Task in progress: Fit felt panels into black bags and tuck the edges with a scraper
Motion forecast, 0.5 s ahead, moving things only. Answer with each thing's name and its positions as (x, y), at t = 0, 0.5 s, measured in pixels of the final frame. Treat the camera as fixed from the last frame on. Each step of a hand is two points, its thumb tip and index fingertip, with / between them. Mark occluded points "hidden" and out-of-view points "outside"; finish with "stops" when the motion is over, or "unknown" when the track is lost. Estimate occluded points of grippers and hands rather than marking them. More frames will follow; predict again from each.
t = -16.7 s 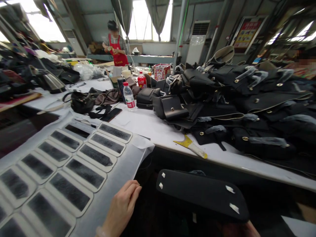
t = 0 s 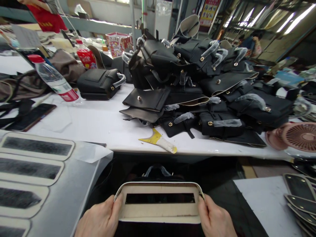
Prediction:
left hand: (118, 199)/(120, 211) (122, 199)/(112, 225)

